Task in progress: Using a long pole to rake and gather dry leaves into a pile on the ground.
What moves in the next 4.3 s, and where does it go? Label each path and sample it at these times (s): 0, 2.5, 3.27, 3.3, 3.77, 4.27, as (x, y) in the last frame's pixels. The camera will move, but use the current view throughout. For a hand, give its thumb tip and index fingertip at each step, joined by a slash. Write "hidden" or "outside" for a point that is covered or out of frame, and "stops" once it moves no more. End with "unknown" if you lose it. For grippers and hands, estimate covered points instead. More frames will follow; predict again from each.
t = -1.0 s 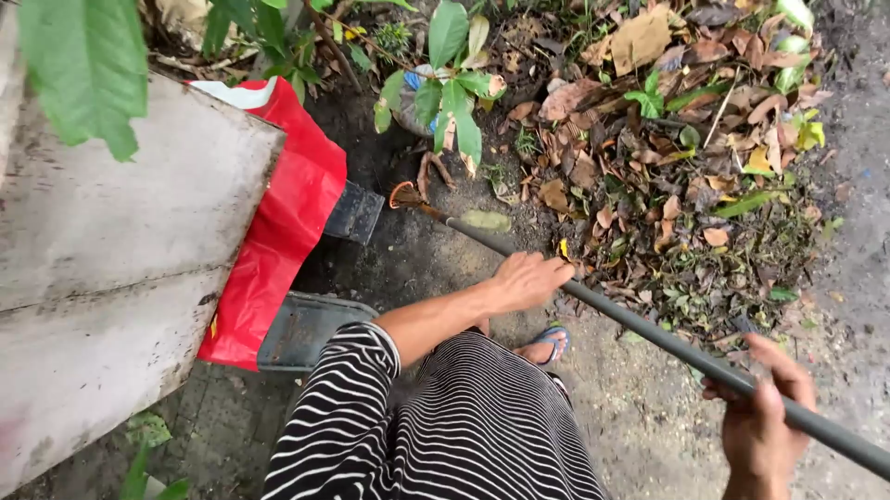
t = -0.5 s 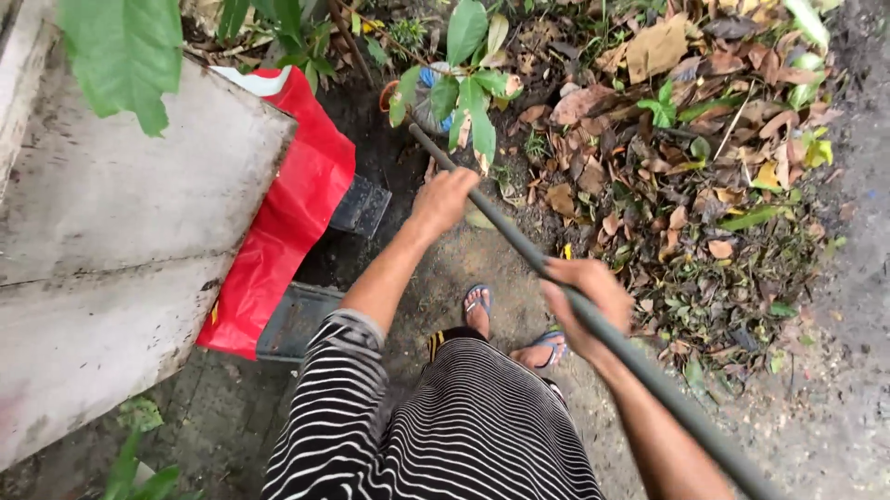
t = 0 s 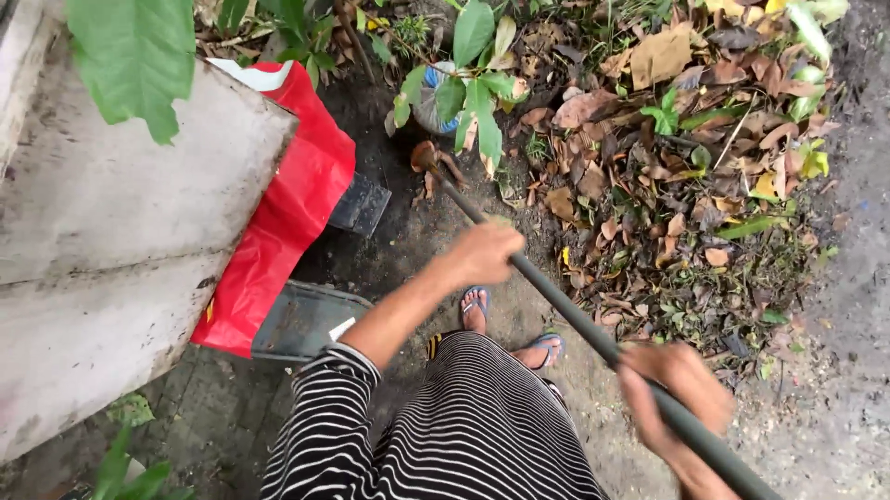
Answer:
long gray pole broom with orange-banded head: (540, 281) (520, 257) (616, 327) (611, 323) (618, 298) (882, 297)
left hand: (500, 261)/(509, 267) (464, 212)/(469, 200) (580, 316)/(578, 312) (578, 315)/(576, 313) (565, 298)/(564, 281) outside
right hand: (623, 371)/(624, 361) (567, 331)/(572, 320) (743, 376)/(748, 372) (743, 376)/(748, 372) (641, 298)/(640, 294) outside

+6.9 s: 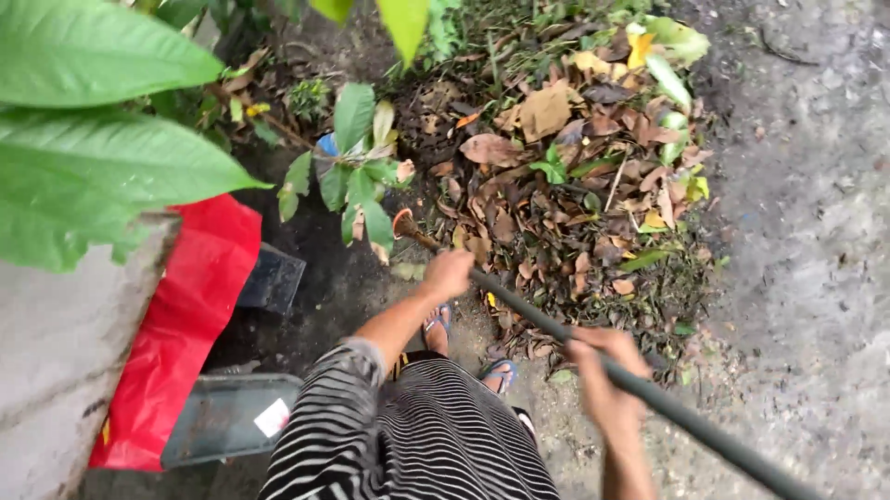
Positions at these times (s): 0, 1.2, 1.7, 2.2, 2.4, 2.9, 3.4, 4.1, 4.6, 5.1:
long gray pole broom with orange-banded head: (526, 310) (594, 336) (746, 325) (786, 370) (678, 375) (779, 370) (826, 357) (669, 338) (868, 328) (795, 402)
left hand: (463, 277)/(473, 274) (498, 309)/(500, 299) (692, 300)/(696, 283) (784, 380)/(785, 362) (571, 349)/(569, 332) (696, 313)/(688, 315) (792, 336)/(798, 328) (590, 306)/(595, 291) (826, 299)/(832, 295) (728, 372)/(729, 366)
right hand: (578, 342)/(577, 341) (659, 358)/(655, 363) unknown

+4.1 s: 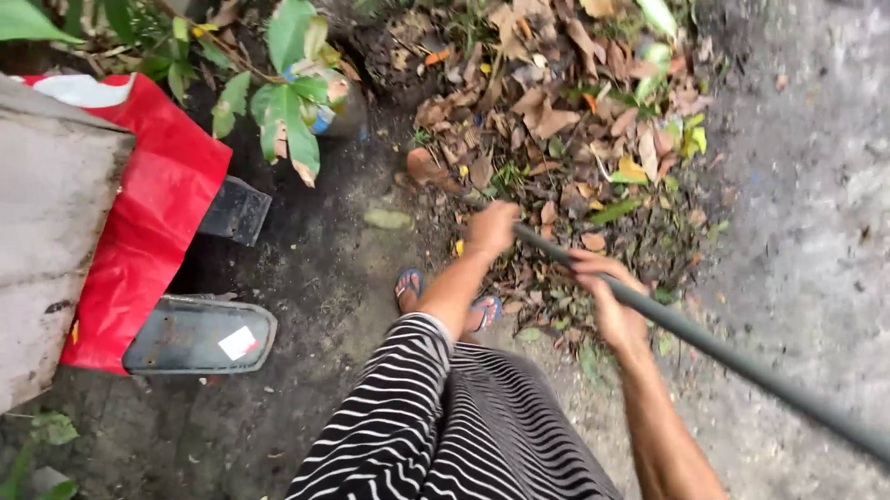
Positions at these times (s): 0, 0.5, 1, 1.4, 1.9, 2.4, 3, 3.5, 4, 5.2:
long gray pole broom with orange-banded head: (570, 261) (745, 233) (660, 316) (604, 306) (728, 264) (652, 326) (675, 303) (773, 246) (574, 278) (621, 292)
left hand: (509, 235)/(517, 220) (711, 205)/(719, 200) (606, 288)/(609, 282) (539, 280)/(541, 267) (719, 228)/(694, 216) (597, 299)/(611, 292) (616, 262)/(622, 250) (765, 220)/(761, 214) (493, 243)/(503, 238) (590, 269)/(574, 264)
right hand: (583, 275)/(575, 275) outside (809, 439)/(796, 431) (642, 347)/(631, 349) (880, 434)/(857, 420) (826, 448)/(801, 425) (782, 423)/(766, 408) unknown

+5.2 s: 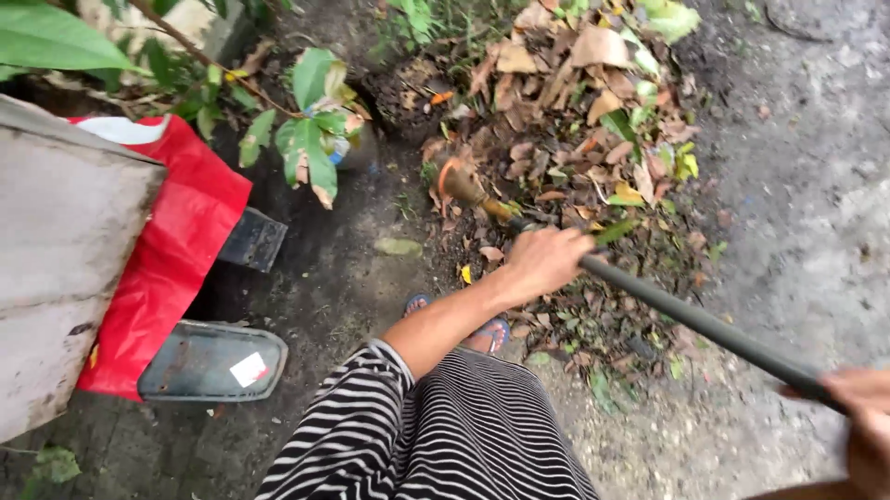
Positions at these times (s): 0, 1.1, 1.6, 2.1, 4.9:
long gray pole broom with orange-banded head: (629, 283) (546, 176) (607, 187) (637, 262) (404, 297)
left hand: (598, 263)/(583, 261) (498, 169)/(501, 159) (576, 191)/(582, 178) (578, 252)/(587, 241) (356, 273)/(359, 266)
right hand: (854, 395)/(825, 393) (581, 177)/(578, 188) unknown

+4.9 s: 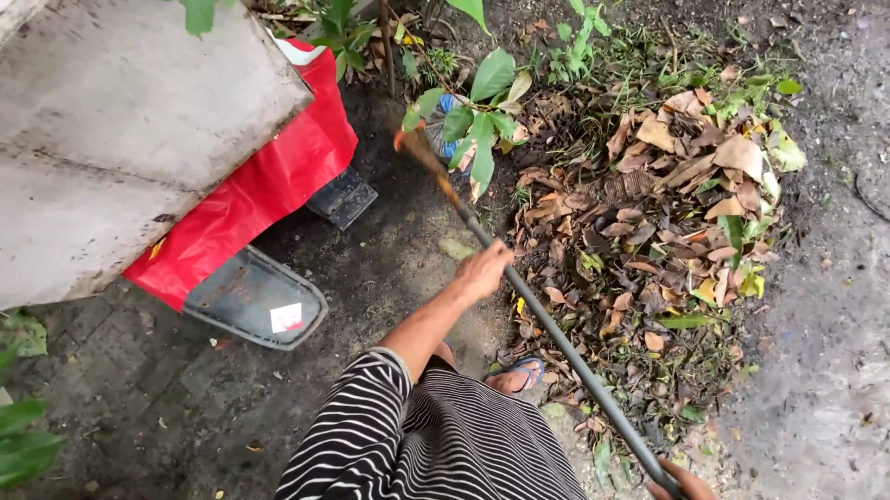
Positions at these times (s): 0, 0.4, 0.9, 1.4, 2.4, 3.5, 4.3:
long gray pole broom with orange-banded head: (540, 311) (532, 252) (536, 146) (556, 64) (592, 30) (613, 10) (597, 36)
left hand: (505, 271)/(508, 266) (478, 286)/(483, 278) (435, 281)/(434, 275) (480, 205)/(475, 200) (483, 186)/(482, 182) (510, 191)/(506, 186) (522, 186)/(517, 181)
right hand: (646, 488)/(655, 461) (584, 381)/(592, 366) (602, 252)/(601, 237) (590, 113)/(583, 102) (694, 70)/(680, 66) (712, 25)/(690, 19) (574, 44)/(575, 45)

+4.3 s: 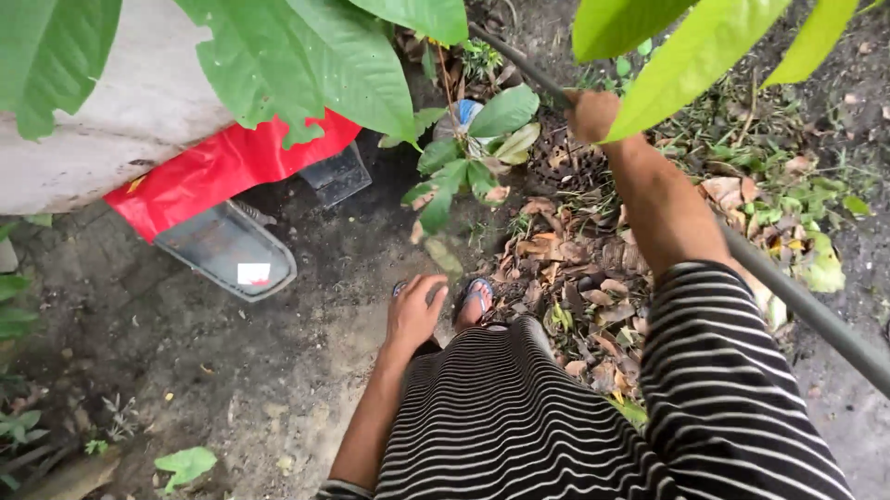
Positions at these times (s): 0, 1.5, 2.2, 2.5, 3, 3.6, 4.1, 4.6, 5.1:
long gray pole broom with orange-banded head: (612, 132) (599, 158) (620, 138) (641, 144) (581, 153) (655, 136) (607, 137) (641, 135) (664, 129)
left hand: (446, 294)/(448, 283) (412, 292)/(414, 283) (381, 234)/(383, 224) (363, 258)/(363, 249) (387, 252)/(390, 241) (431, 240)/(437, 229) (383, 265)/(388, 256) (400, 264)/(404, 253) (409, 262)/(412, 250)
right hand: (583, 133)/(587, 132) (564, 130)/(562, 133) (720, 243)/(713, 210) (624, 154)/(608, 127) (656, 229)/(639, 198) (709, 242)/(712, 213) (693, 217)/(682, 186) (696, 218)/(699, 216) (728, 232)/(729, 205)

